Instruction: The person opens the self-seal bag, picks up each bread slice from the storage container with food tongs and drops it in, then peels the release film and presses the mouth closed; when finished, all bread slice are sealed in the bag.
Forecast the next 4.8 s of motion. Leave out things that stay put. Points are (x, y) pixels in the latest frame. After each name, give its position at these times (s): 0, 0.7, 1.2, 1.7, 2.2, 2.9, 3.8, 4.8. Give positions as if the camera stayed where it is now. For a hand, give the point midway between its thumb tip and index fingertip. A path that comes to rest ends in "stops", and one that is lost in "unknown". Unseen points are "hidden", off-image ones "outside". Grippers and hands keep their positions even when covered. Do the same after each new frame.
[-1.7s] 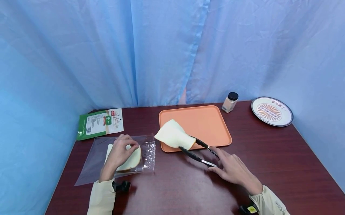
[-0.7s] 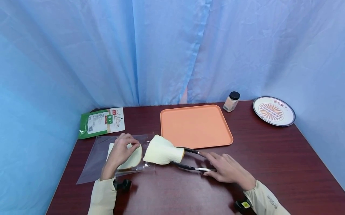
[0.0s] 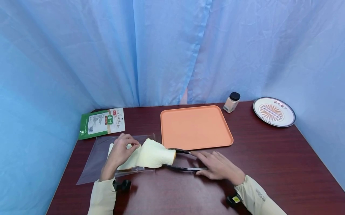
black and steel food tongs: (190, 161) (180, 158) (173, 157) (168, 157) (163, 156) (160, 156) (156, 155) (153, 155)
white bread slice: (155, 154) (145, 154) (140, 155) (135, 156) (131, 155) (128, 155) (125, 155) (123, 155)
right hand: (195, 162) (185, 159) (179, 157) (174, 157) (170, 157) (166, 156) (162, 154) (160, 154)

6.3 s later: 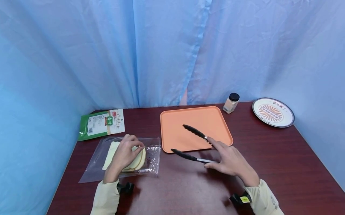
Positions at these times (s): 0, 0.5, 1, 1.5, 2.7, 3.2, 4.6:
black and steel food tongs: (206, 149) (231, 144) (257, 147) (263, 149) (262, 148) (261, 153) (261, 153)
left hand: (147, 147) (146, 147) (147, 146) (147, 147) (147, 146) (147, 146) (157, 134)
right hand: (208, 150) (232, 143) (258, 146) (265, 150) (262, 144) (237, 136) (168, 134)

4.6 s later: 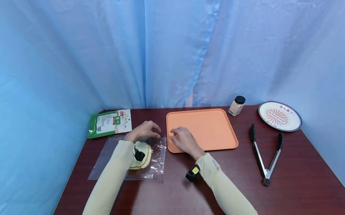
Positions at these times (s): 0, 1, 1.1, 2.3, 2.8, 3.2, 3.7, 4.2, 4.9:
right hand: (173, 134) (166, 135) (167, 135) (168, 139) (173, 142) (175, 145) (177, 149) (182, 151) (187, 154)

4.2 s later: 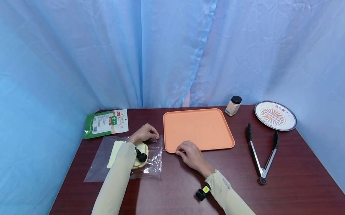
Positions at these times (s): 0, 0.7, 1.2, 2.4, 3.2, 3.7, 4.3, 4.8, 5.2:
thin release film strip: (162, 155) (163, 155) (166, 159) (187, 165) (206, 165) (210, 164) stops
left hand: (162, 137) (162, 137) (162, 137) (162, 137) (162, 137) (162, 136) (155, 131) (148, 135) (147, 141)
right hand: (179, 151) (184, 154) (188, 156) (210, 159) (231, 157) (233, 152) (232, 149) (205, 157) (172, 172)

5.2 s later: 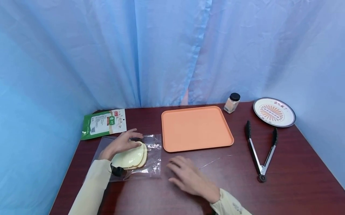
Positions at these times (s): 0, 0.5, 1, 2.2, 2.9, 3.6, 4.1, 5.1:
white bread slice: (127, 155) (127, 155) (126, 162) (129, 172) (127, 173) (127, 172) (127, 172) (123, 171)
white bread slice: (130, 158) (131, 157) (129, 164) (131, 172) (130, 173) (130, 172) (130, 172) (123, 160)
clear self-seal bag: (127, 157) (127, 157) (126, 165) (131, 178) (130, 178) (130, 177) (130, 176) (119, 157)
left hand: (145, 141) (146, 141) (136, 145) (123, 171) (115, 153) (117, 153) (116, 153) (92, 157)
right hand: (170, 171) (144, 189) (152, 182) (153, 161) (160, 152) (155, 153) (155, 151) (152, 147)

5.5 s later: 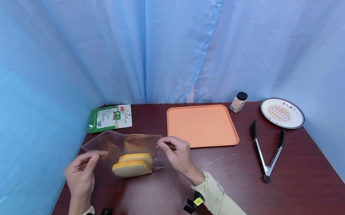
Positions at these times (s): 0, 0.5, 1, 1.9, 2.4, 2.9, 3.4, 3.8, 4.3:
white bread slice: (132, 168) (132, 172) (128, 206) (141, 179) (141, 179) (142, 178) stops
white bread slice: (135, 159) (135, 163) (137, 193) (146, 175) stops
clear self-seal bag: (128, 155) (125, 161) (129, 185) (144, 167) stops
left hand: (101, 153) (95, 161) (97, 172) (128, 141) (129, 139) (126, 138) (127, 136) stops
right hand: (161, 143) (161, 151) (163, 163) (165, 137) (163, 133) (165, 132) (165, 131) stops

